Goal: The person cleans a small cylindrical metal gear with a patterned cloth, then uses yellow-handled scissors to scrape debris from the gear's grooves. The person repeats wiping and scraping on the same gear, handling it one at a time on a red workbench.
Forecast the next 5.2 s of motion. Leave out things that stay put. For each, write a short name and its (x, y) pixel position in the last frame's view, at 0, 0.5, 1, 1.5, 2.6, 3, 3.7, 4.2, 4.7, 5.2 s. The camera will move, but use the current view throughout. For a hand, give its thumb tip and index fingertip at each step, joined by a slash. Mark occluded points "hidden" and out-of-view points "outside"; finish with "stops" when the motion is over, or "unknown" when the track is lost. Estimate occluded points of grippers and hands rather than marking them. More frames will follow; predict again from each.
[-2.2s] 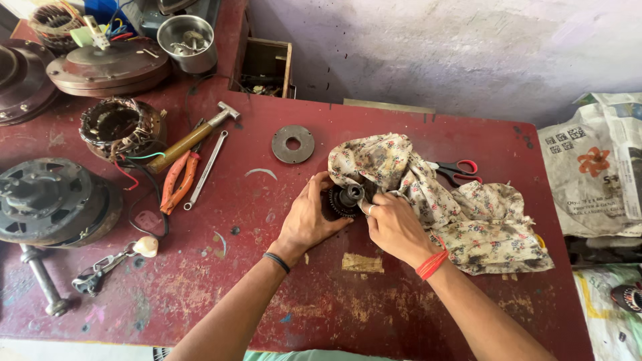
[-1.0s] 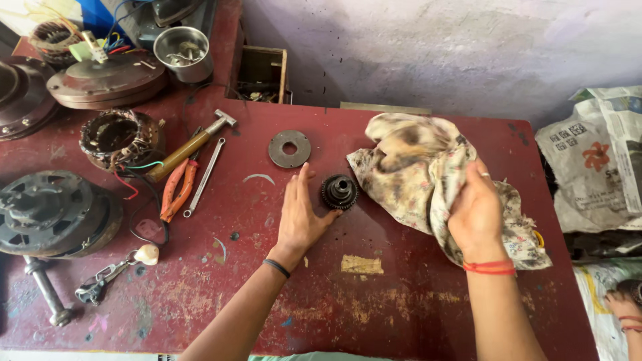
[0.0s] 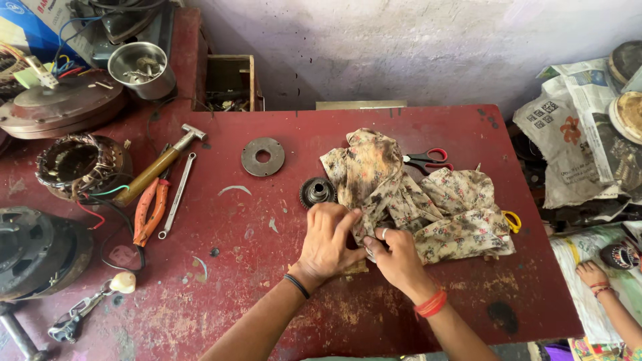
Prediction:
small dark metal gear: (318, 192) (318, 192) (318, 192) (318, 192) (312, 197) (314, 200) (316, 203) (313, 203) (318, 206) (319, 203)
stained floral cloth: (411, 206) (408, 209) (404, 210) (403, 211) (405, 210) (403, 206) (401, 207) (401, 204) (403, 208) (393, 197)
left hand: (366, 246)/(358, 209) (357, 245)/(349, 206) (366, 250)/(357, 216) (351, 242)/(358, 218) (317, 219)/(298, 181) (317, 223)/(296, 173) (323, 222)/(299, 177) (320, 229)/(305, 185) (330, 223)/(299, 200) (330, 222)/(298, 197)
right hand: (368, 240)/(367, 242) (364, 242)/(361, 245) (364, 231)/(360, 235) (354, 245)/(353, 239) (339, 209)/(333, 197) (346, 212)/(339, 203) (338, 223)/(338, 224) (341, 220)/(337, 218) (341, 223)/(335, 218) (389, 180)/(384, 175)

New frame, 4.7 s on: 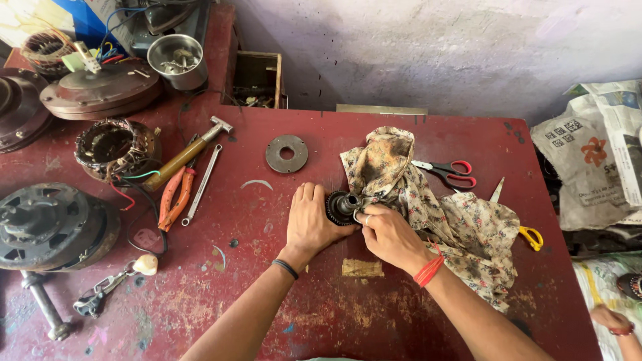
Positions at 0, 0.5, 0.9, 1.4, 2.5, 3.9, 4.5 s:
small dark metal gear: (343, 207) (345, 204) (343, 204) (345, 200) (343, 199) (369, 201) (369, 201)
stained floral cloth: (429, 216) (419, 204) (422, 203) (411, 206) (389, 210) (482, 254) (415, 215)
left hand: (354, 225)/(325, 199) (355, 224)/(325, 197) (353, 223)/(327, 192) (349, 219)/(318, 171) (337, 223)/(328, 178) (384, 258)/(391, 237) (405, 281)/(404, 263)
right hand: (365, 226)/(359, 220) (416, 186)/(412, 181) (418, 245)/(445, 215) (437, 202)/(442, 198) (365, 209)/(355, 215) (530, 227)/(556, 214) (452, 275)/(454, 268)

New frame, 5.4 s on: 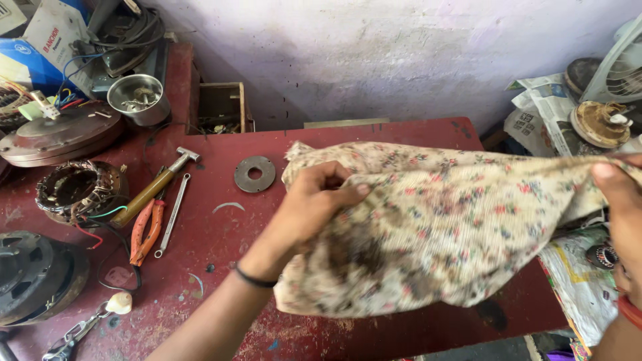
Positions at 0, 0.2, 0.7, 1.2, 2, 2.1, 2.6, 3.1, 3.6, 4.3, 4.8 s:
small dark metal gear: (307, 203) (307, 203) (307, 203) (307, 203) (307, 203) (307, 203) (307, 203) (307, 203) (307, 203) (218, 205) (205, 213)
stained floral cloth: (431, 226) (438, 208) (367, 228) (378, 226) (488, 209) (451, 221) (393, 237) (365, 232) (348, 259) (309, 285) (324, 102)
left hand: (370, 190)/(360, 192) (389, 194)/(375, 182) (305, 223)/(287, 209) (376, 292)/(388, 278) (439, 306)/(418, 221) (440, 300)/(396, 207) (343, 254)/(318, 220) (338, 232)/(349, 239) (282, 247)/(256, 211) (252, 230)/(209, 201) (244, 239)/(198, 205)
right hand: (587, 172)/(587, 165) (609, 171)/(615, 172) (395, 231)/(411, 202) (413, 244)/(406, 182) (524, 180)/(521, 162) (512, 192)/(493, 176) (437, 240)/(459, 223) (363, 274)/(367, 246) (361, 290)/(359, 236) (313, 310)/(292, 286) (329, 107)/(335, 102)

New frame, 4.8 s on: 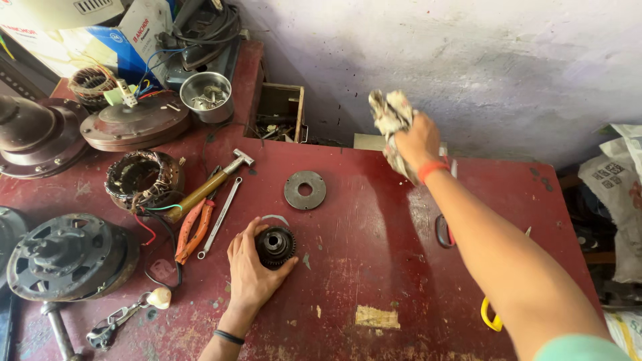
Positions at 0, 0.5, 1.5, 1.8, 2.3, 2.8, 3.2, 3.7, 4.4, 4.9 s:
small dark metal gear: (275, 246) (282, 246) (282, 246) (282, 246) (282, 246) (295, 259) (303, 268) (375, 232) (371, 238) (371, 238)
stained floral cloth: (394, 125) (431, 232) (289, 220) (376, 143) (404, 242) (406, 321) (426, 350) (435, 344) outside outside
flat metal ring disc: (305, 190) (314, 190) (234, 162) (244, 167) (318, 184) stops
left hand: (293, 260)/(255, 218) (323, 220)/(315, 161) (224, 168)/(220, 137) (250, 171)/(234, 145) (328, 204)/(322, 158) (308, 266)/(298, 209) (287, 273)/(284, 240) (374, 240)/(361, 196) (317, 226)/(381, 220) (363, 254)/(407, 261)
right hand: (400, 133)/(407, 128) (416, 255)/(435, 220) (304, 237)/(288, 215) (380, 140)/(377, 143) (395, 249)/(400, 230) (396, 323)/(402, 280) (395, 321)/(405, 277) (397, 320)/(406, 277) (427, 295)/(427, 280) (409, 288)/(417, 267)

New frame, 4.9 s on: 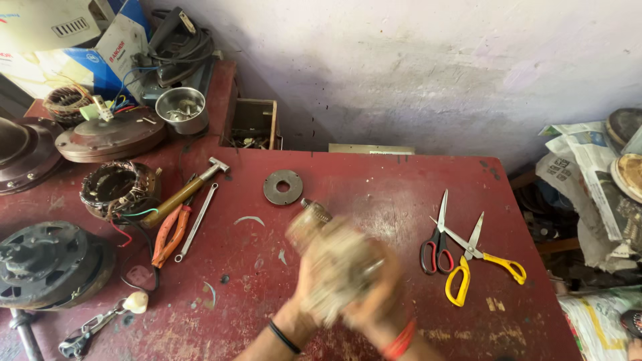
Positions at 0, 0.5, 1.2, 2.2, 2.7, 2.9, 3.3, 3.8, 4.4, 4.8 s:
small dark metal gear: (316, 210) (316, 210) (316, 210) (298, 219) (316, 213) (317, 211) (317, 215) (315, 215) (327, 203) (315, 185)
stained floral cloth: (336, 263) (405, 250) (519, 327) (488, 313) stops
yellow-handled scissors: (471, 253) (471, 253) (471, 253) (471, 251) (413, 252) (417, 237) (371, 264) (454, 260) (405, 189) (394, 177)
left hand: (318, 240)/(360, 244) (373, 271)/(389, 268) (299, 246)/(274, 211) (308, 234)/(291, 203) (315, 219)/(311, 199) (321, 226)/(313, 195) (321, 233)/(313, 193) (326, 228)/(303, 194) (328, 225)/(323, 190) (313, 188)/(315, 173)
right hand: (352, 258)/(360, 241) (391, 258)/(395, 244) (506, 342)/(544, 326) (444, 248)/(444, 231) (425, 223)/(428, 213) (439, 217)/(441, 205) (390, 262)/(402, 246) (424, 251)/(414, 252) (388, 184)/(382, 181) (378, 172)/(376, 167)

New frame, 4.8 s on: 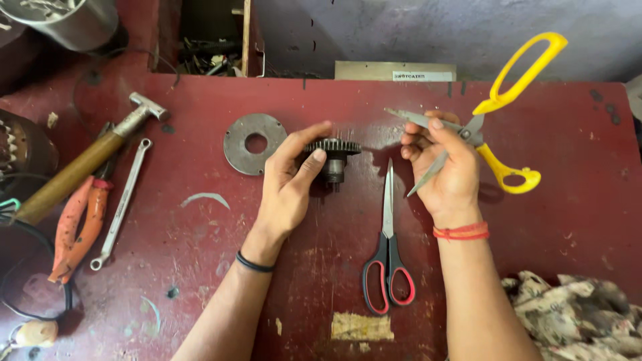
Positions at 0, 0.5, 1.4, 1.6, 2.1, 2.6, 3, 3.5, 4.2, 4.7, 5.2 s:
small dark metal gear: (334, 156) (335, 142) (346, 158) (345, 155) (344, 155) (338, 154) (336, 162) (339, 159) stops
yellow-handled scissors: (473, 132) (438, 152) (430, 161) (430, 159) (430, 161) (428, 171) (433, 160) (432, 168) (430, 173) (434, 176) (437, 171)
left hand: (323, 151)/(327, 124) (316, 142)/(319, 125) (364, 188)/(342, 139) (363, 185)/(342, 138) (360, 183)/(341, 135) (361, 179)/(335, 131) (360, 181)/(336, 133) (360, 184)/(342, 133) stops
right hand: (435, 123)/(431, 113) (402, 144)/(396, 131) (386, 157)/(386, 149) (392, 156)/(391, 146) (387, 155)/(388, 150) (380, 162)/(381, 155) (392, 154)/(391, 148) (385, 158)/(389, 156) (382, 163)/(385, 162) (384, 164)/(387, 163) (389, 161)/(393, 161)

